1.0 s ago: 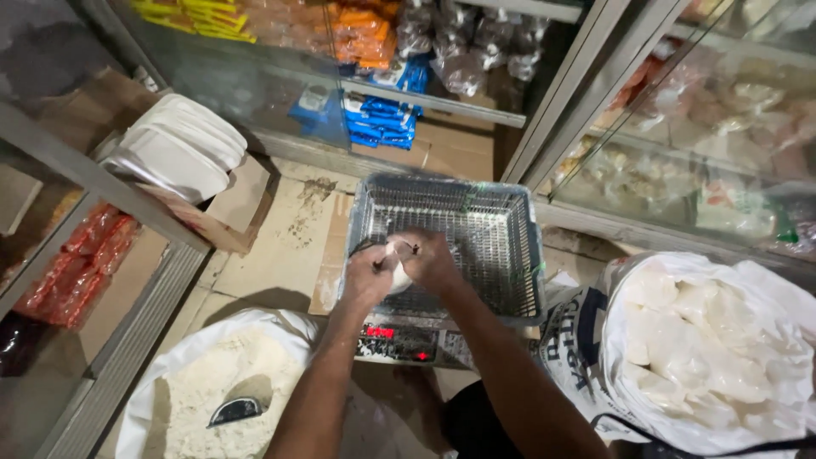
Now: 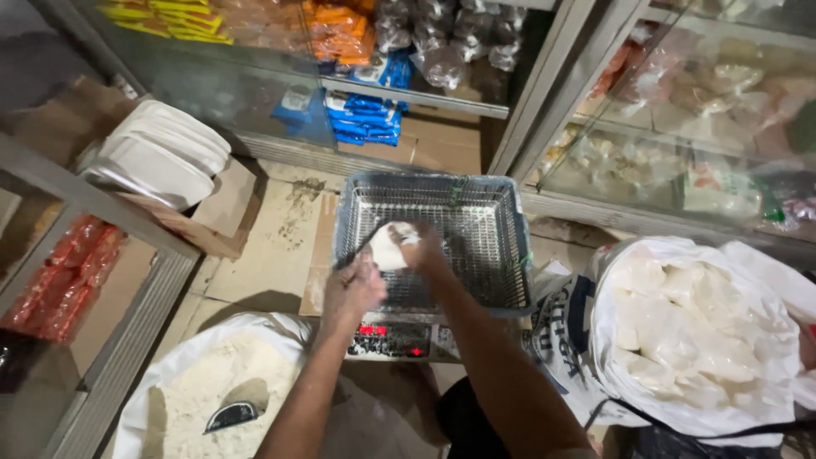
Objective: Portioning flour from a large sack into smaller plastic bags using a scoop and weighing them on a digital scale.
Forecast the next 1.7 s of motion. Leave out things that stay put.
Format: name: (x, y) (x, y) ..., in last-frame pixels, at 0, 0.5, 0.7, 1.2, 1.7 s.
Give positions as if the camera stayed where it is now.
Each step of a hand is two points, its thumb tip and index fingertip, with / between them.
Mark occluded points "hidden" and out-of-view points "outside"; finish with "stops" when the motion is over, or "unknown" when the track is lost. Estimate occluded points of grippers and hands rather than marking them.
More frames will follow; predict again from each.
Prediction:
small plastic bag of flour: (389, 246) (368, 267) (402, 279) (640, 310) (659, 278)
left hand: (357, 263)/(366, 276) (380, 252)/(361, 246) (411, 277)/(392, 253) (627, 311)/(586, 263) (665, 286)/(649, 269)
right hand: (381, 237)/(399, 234) (390, 263)/(385, 234) (407, 283)/(429, 236) (647, 304)/(679, 276) (652, 279)/(704, 260)

